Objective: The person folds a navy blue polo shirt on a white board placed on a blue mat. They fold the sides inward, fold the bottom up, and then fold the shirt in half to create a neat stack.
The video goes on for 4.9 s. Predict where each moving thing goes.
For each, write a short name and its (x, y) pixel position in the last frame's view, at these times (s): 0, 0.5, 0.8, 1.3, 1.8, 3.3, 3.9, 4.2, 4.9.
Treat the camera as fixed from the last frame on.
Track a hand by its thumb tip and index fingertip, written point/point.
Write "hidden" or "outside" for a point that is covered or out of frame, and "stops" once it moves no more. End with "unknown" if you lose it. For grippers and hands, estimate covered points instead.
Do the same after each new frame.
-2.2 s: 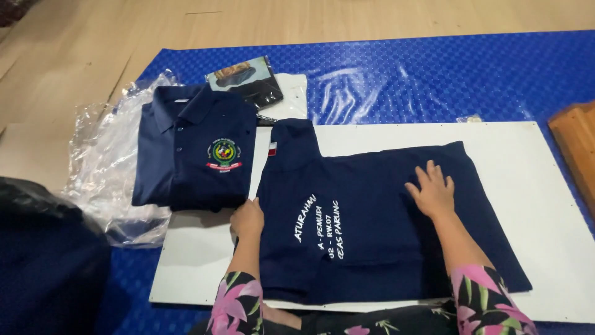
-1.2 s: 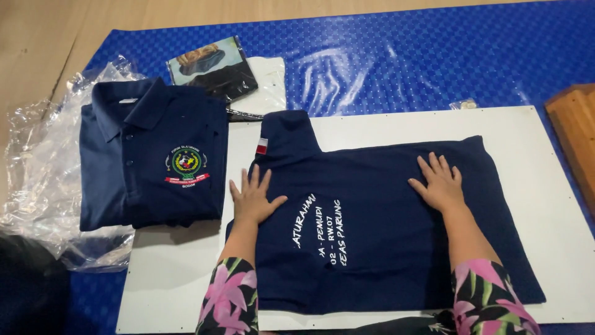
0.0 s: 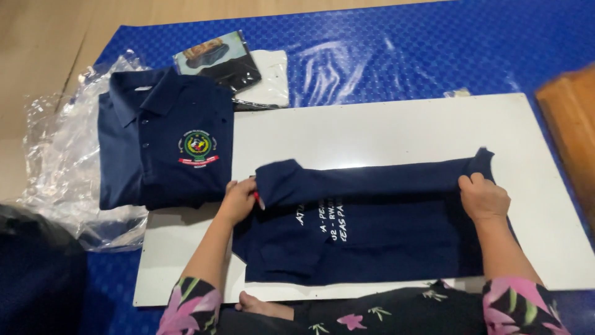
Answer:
navy blue polo shirt: (367, 221) (370, 227) (371, 227) (381, 226) (380, 225) (377, 230) stops
left hand: (251, 196)/(261, 194) (247, 207)/(254, 209) (250, 209)/(260, 208) (278, 209)/(272, 193) (266, 201)/(262, 196) (271, 242)/(276, 220) (279, 230)/(277, 211) (277, 239)/(278, 219) (272, 222)/(276, 215)
right hand: (472, 185)/(470, 191) (503, 204)/(498, 209) (499, 221)/(497, 208) (419, 192)/(429, 173) (424, 190)/(434, 167) (316, 262)/(313, 259) (319, 263)/(314, 254) (314, 245)/(310, 244) (317, 259)/(316, 253)

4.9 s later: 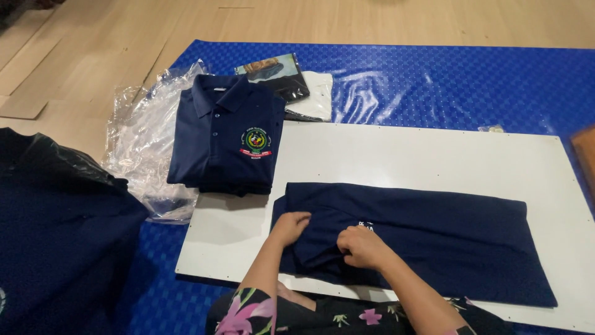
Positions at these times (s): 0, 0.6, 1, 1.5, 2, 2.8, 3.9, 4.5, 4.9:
navy blue polo shirt: (409, 240) (408, 241) (407, 242) (408, 236) (411, 240) (409, 238) (404, 232) stops
left hand: (307, 219)/(311, 213) (304, 201)/(301, 207) (306, 211)/(301, 192) (304, 210)/(301, 211) (285, 198)/(284, 200) (287, 175)/(290, 182) (269, 214)/(269, 214) (280, 250)/(279, 245) (292, 254)/(288, 252)
right hand: (345, 259)/(345, 253) (341, 198)/(344, 185) (341, 213)/(344, 190) (339, 210)/(342, 206) (344, 207)/(351, 199) (390, 200)/(412, 194) (428, 221)/(446, 210) (409, 266)/(414, 254) (411, 264)/(415, 253)

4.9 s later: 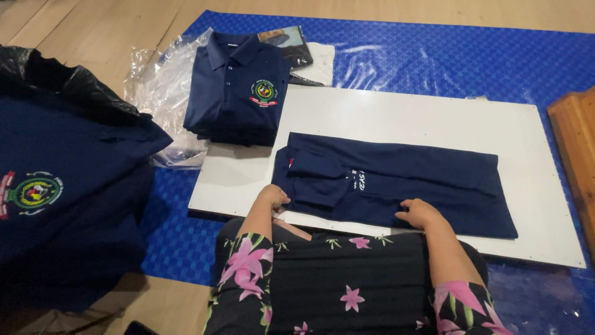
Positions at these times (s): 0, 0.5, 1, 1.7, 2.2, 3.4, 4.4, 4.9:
navy blue polo shirt: (392, 186) (381, 186) (379, 183) (373, 184) stops
left hand: (290, 205)/(286, 204) (265, 204)/(266, 203) (290, 169)/(287, 160) (336, 154)/(321, 141) (337, 152)/(319, 140) (360, 167)/(368, 153) (322, 144)/(300, 135) (342, 141)/(336, 133)
right hand: (397, 214)/(402, 206) (390, 213)/(396, 206) (452, 195)/(450, 187) (439, 165)/(453, 154) (480, 161)/(488, 150) (479, 150)/(478, 161) (454, 150)/(468, 143) (489, 184)/(501, 182)

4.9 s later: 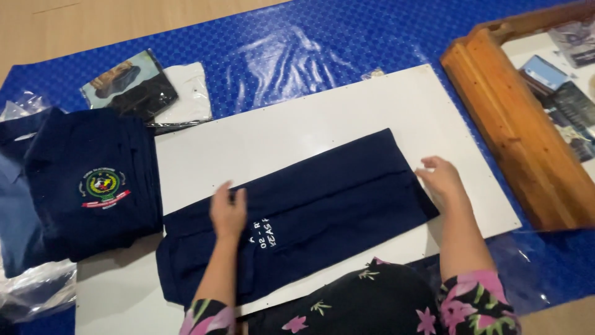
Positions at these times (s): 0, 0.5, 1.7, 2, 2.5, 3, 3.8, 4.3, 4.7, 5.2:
navy blue polo shirt: (296, 221) (290, 229) (275, 233) (275, 231) (258, 246) (250, 233) (255, 215) (250, 220) (277, 216) (278, 218)
left hand: (241, 190)/(230, 182) (357, 176)/(353, 172) (412, 211)/(405, 178) (369, 198)/(361, 187) (350, 196)/(336, 182) (293, 190)/(282, 178) (232, 234)/(213, 222) (212, 251)/(199, 248) (280, 243)/(283, 248) (220, 248)/(217, 246)
right hand: (412, 170)/(422, 161) (399, 200)/(406, 173) (384, 197)/(389, 182) (375, 227)/(378, 201) (349, 261)/(341, 230) (280, 307)/(272, 277) (302, 239)/(303, 237) (329, 207)/(343, 193) (326, 205)/(337, 195) (307, 275)/(327, 261)

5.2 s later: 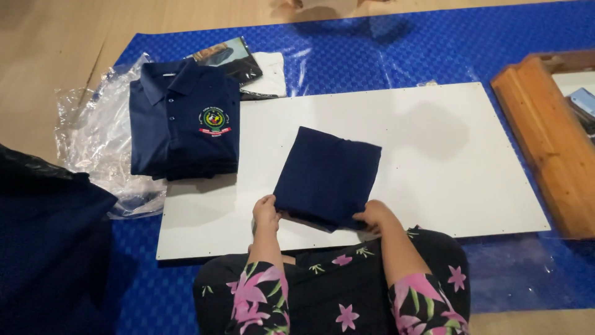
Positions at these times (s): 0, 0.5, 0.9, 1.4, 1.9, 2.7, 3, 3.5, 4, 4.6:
navy blue polo shirt: (328, 179) (331, 170) (333, 173) (333, 183) (328, 189) (322, 190) (324, 191) (322, 189) (323, 185) (323, 180)
left hand: (274, 195)/(271, 195) (291, 193)/(283, 190) (290, 203)/(277, 197) (295, 210)/(285, 211) (285, 156)/(282, 152) (281, 141)/(283, 150) (286, 143)/(282, 145) (273, 147)/(272, 148) (278, 180)/(272, 188) (285, 204)/(277, 209)
right hand: (347, 227)/(364, 223) (370, 192)/(380, 195) (376, 197)/(383, 193) (370, 198)/(379, 196) (336, 152)/(341, 139) (335, 153)/(350, 143) (356, 142)/(364, 135) (361, 131)/(364, 137) (363, 166)/(370, 173) (348, 202)/(358, 202)

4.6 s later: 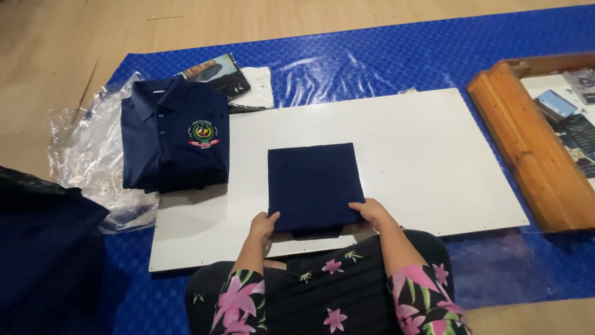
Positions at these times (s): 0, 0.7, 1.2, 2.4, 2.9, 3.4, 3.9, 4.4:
navy blue polo shirt: (315, 188) (314, 190) (312, 187) (313, 201) (312, 197) stops
left hand: (279, 213)/(272, 218) (250, 163)/(258, 158) (274, 214)/(269, 218) (256, 178)/(256, 181) (266, 163)/(262, 160) (261, 168)/(255, 162) (356, 222)/(360, 206) (319, 182)/(319, 182)
right hand: (339, 208)/(349, 208) (366, 145)/(356, 143) (355, 194)/(363, 191) (348, 159)/(347, 162) (337, 157)/(338, 155) (345, 156)/(346, 150) (342, 144)/(346, 152) (340, 163)/(343, 164)

